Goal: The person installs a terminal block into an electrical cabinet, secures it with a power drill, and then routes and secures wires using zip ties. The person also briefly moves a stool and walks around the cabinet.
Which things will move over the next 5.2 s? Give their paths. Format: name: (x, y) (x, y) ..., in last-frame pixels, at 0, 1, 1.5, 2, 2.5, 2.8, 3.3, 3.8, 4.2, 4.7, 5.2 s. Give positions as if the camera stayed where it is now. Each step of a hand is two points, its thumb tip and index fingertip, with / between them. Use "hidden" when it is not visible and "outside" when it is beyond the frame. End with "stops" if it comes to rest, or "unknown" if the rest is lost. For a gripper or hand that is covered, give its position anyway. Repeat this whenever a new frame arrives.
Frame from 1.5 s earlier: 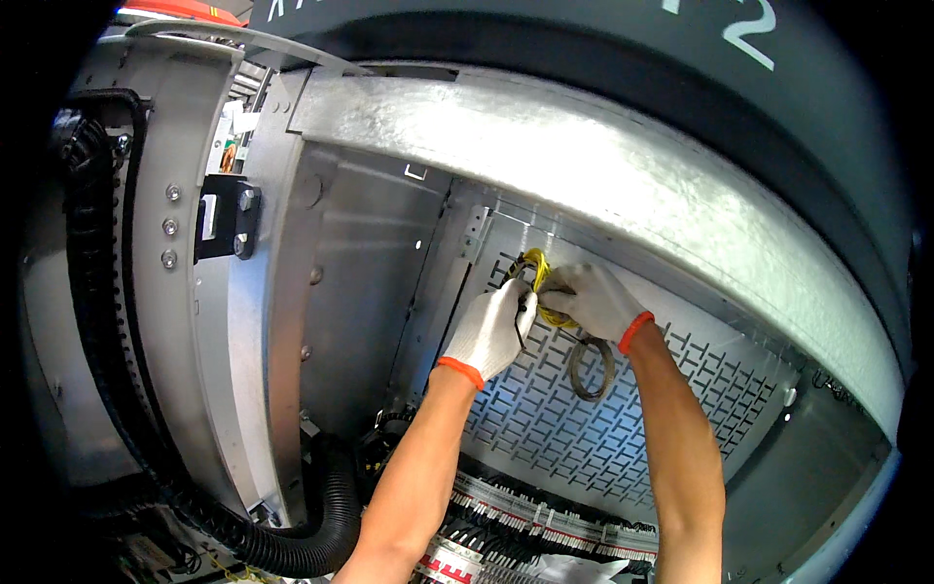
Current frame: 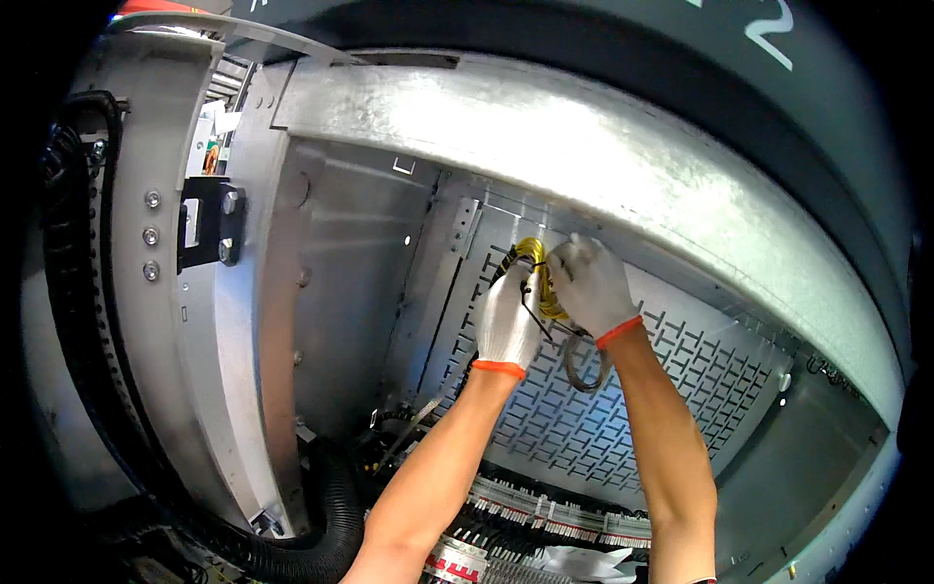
grey braided ground strap: (423, 413) (419, 423) (462, 378) (462, 378) (471, 364) (474, 371) (471, 374) (473, 369) (472, 377) (478, 367) (480, 362)
black zip tie: hidden hidden (528, 555) (510, 533) (491, 443) (493, 433) (487, 437) (483, 434) (469, 428) (481, 419) (473, 411)
spare black zip ties: (534, 317) (550, 312) (486, 538) (452, 473) (430, 428) (440, 428) (431, 423) (432, 425) (443, 434) (461, 418) (468, 426)
left hand: (537, 274)/(530, 277) (560, 275)/(554, 263) (539, 538)/(539, 527) (423, 543)/(423, 540) (430, 419)/(428, 413) (446, 416)/(440, 412) (446, 420)/(442, 415) (445, 420)/(441, 414) (450, 419)/(444, 413) (464, 405)/(449, 398) (461, 408)/(450, 403)
right hand: (560, 270)/(562, 265) (585, 287)/(587, 275) (530, 550)/(526, 543) (550, 491)/(538, 493) (520, 444)/(517, 450) (520, 445)/(522, 442) (517, 455)/(512, 448) (505, 449)/(501, 444) (479, 442)/(480, 438) (495, 431)/(494, 425) (476, 413)/(478, 411)

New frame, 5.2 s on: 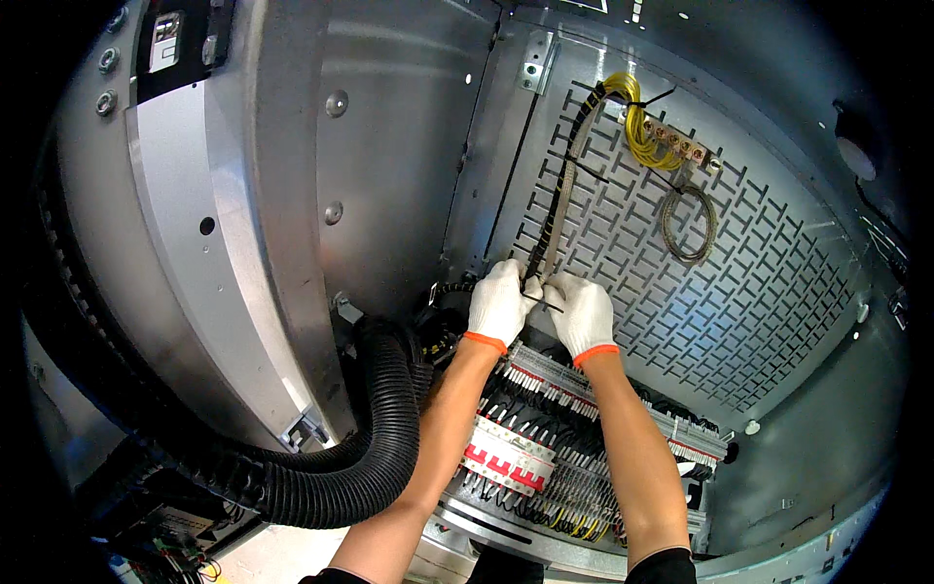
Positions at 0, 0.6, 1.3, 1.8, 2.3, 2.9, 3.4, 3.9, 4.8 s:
black zip tie: (546, 283) (544, 288) (540, 283) (538, 280) (523, 296) (502, 294) (509, 289) (515, 297) (542, 298)
spare black zip ties: (539, 301) (527, 304) (516, 297) (512, 295) hidden hidden (494, 298) (486, 296) (480, 261)
left hand: (531, 279)/(518, 274) (527, 291)/(516, 282) (515, 281)/(512, 273) (508, 279)/(506, 276) (497, 295)/(489, 288) (503, 292)/(497, 290) (511, 296)/(509, 298) (512, 305)/(517, 309) (504, 263)/(497, 277)
right hand: (549, 285)/(550, 283) (550, 283)/(561, 288) (541, 285)/(548, 285) (550, 279)/(559, 287) (538, 293)/(537, 296) (513, 284)/(510, 289) (518, 285)/(515, 298) (523, 300)/(517, 300) (552, 316)/(555, 304)

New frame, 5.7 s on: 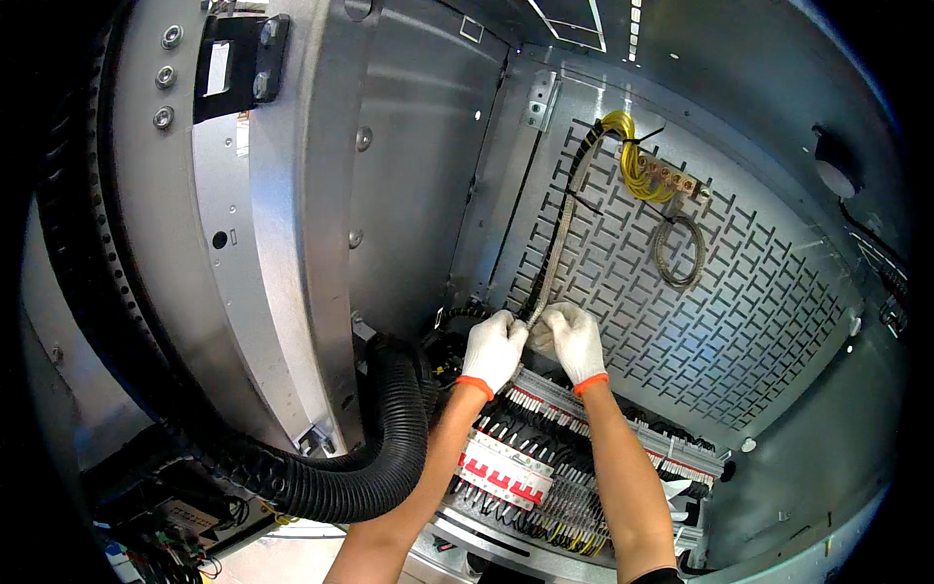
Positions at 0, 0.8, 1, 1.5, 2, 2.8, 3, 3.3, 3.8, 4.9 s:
spare black zip ties: hidden (506, 332) (492, 325) (485, 321) (487, 320) (491, 325) (494, 329) hidden hidden (510, 335)
left hand: (520, 321)/(513, 331) (533, 338)/(531, 352) (528, 328)/(528, 340) (526, 312)/(529, 319) (528, 317)/(528, 320) (527, 323)/(528, 330) (527, 330)/(529, 335) (525, 319)/(517, 326) (519, 317)/(514, 328) (518, 328)/(504, 329)
right hand: (544, 312)/(539, 317) (535, 325)/(536, 330) (536, 321)/(537, 326) (549, 317)/(533, 326) (556, 318)/(537, 324) (536, 330)/(533, 304) (538, 336)/(537, 313) (535, 339)/(541, 320) (523, 341)/(520, 338) (548, 332)/(546, 335)

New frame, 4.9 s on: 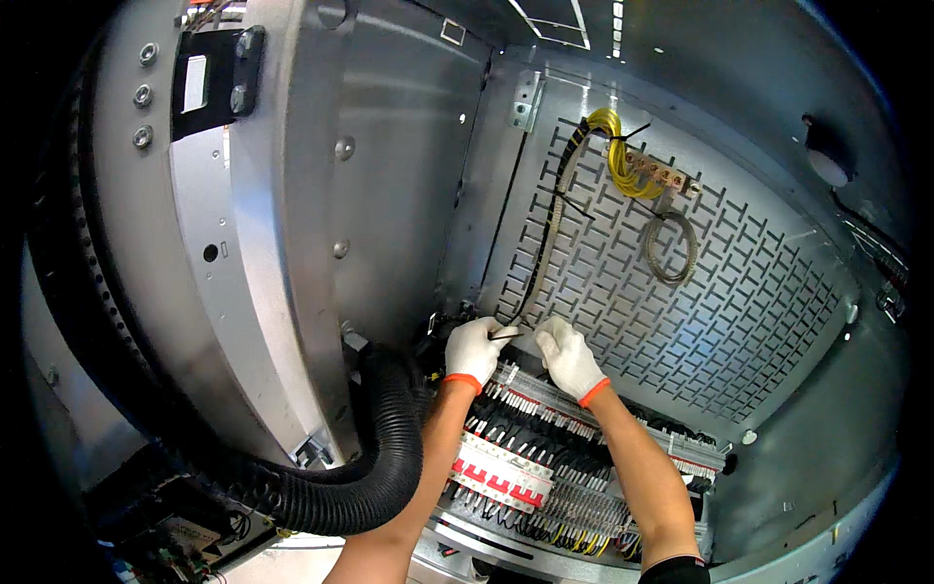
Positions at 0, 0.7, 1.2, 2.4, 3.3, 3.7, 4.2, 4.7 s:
black zip tie: hidden hidden hidden (489, 562) (520, 353) (505, 353) (488, 353) (473, 352)
spare black zip ties: (505, 337) (488, 409) (469, 483) (470, 530) hidden hidden hidden hidden
left hand: (513, 330)/(499, 332) (516, 333)/(504, 336) (503, 457)/(521, 458) (486, 570)/(490, 576) (513, 381)/(501, 359) (484, 347)/(476, 347) (468, 369)/(450, 365) (441, 335)/(425, 338)
right hand: (543, 333)/(541, 336) (542, 341)/(543, 338) (520, 490)/(519, 457) (502, 555)/(500, 550) (535, 331)/(532, 342) (498, 321)/(493, 326) (524, 363)/(517, 355) (490, 350)/(498, 359)

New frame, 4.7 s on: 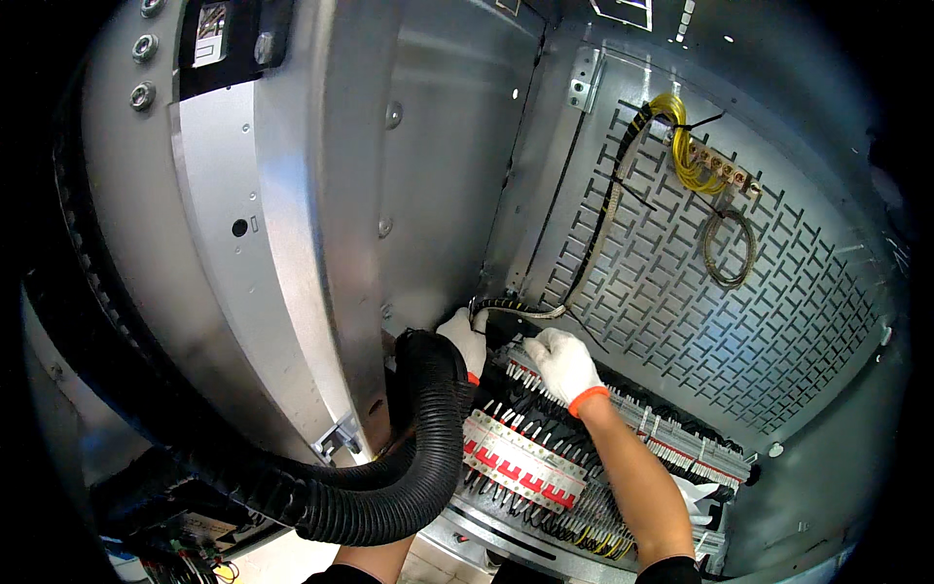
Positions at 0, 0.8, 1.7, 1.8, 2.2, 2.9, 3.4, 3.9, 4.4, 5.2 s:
black zip tie: (514, 340) (485, 313) (494, 316) (487, 315) (497, 320) (497, 316) (493, 319) (495, 319) (494, 313) (475, 314)
spare black zip ties: hidden hidden hidden hidden (449, 327) (432, 322) (431, 322) (434, 321) (448, 328) hidden
left hand: (481, 319)/(464, 321) (481, 312)/(484, 306) (485, 302)/(483, 299) (480, 305)/(475, 302) (487, 310)/(491, 305) (489, 310)/(486, 298) (487, 302)/(489, 296) (488, 302)/(490, 297) (487, 311)/(490, 306) (481, 326)/(480, 311)
right hand: (532, 339)/(538, 348) (490, 317)/(490, 320) (496, 326)/(498, 330) (493, 325)/(495, 329) (499, 326)/(504, 324) (502, 327)/(506, 325) (501, 337)/(494, 329) (499, 340)/(493, 329) (493, 324)/(502, 315) (481, 330)/(485, 317)

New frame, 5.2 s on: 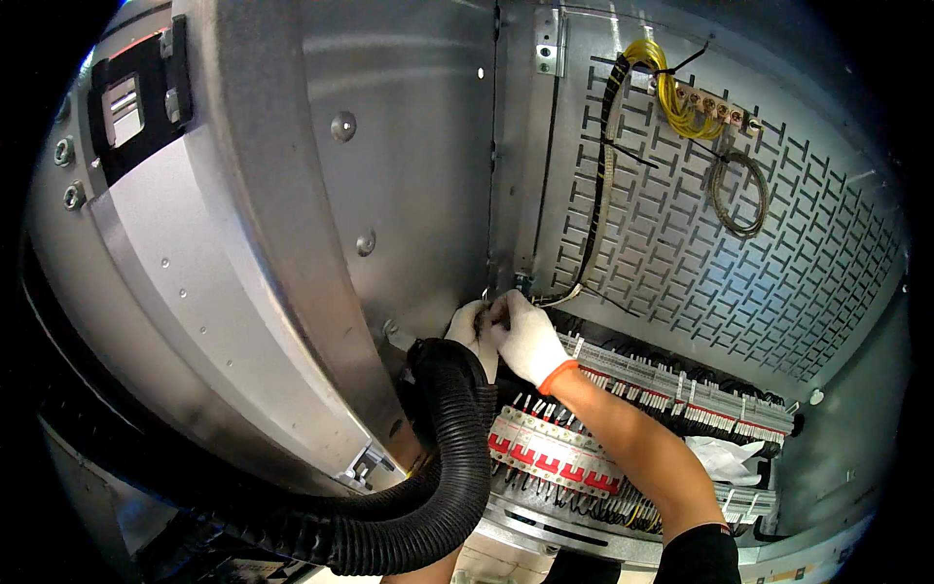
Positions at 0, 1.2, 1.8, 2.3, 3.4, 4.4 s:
grey braided ground strap: (603, 216) (607, 215) (602, 212) (607, 214) (590, 216) (572, 210)
black zip tie: (489, 307) (500, 331) (488, 310) (506, 310) (495, 309) (495, 309)
left hand: (497, 318)/(494, 303) (495, 311)/(486, 302) (497, 318)/(488, 313) (501, 314)/(493, 302) (496, 322)/(490, 315) (502, 324)/(491, 327)
right hand: (497, 322)/(499, 309) (533, 331)/(538, 328) (492, 310)/(503, 321) (514, 317)/(517, 319) (578, 353)/(584, 360) (699, 520)/(695, 524)

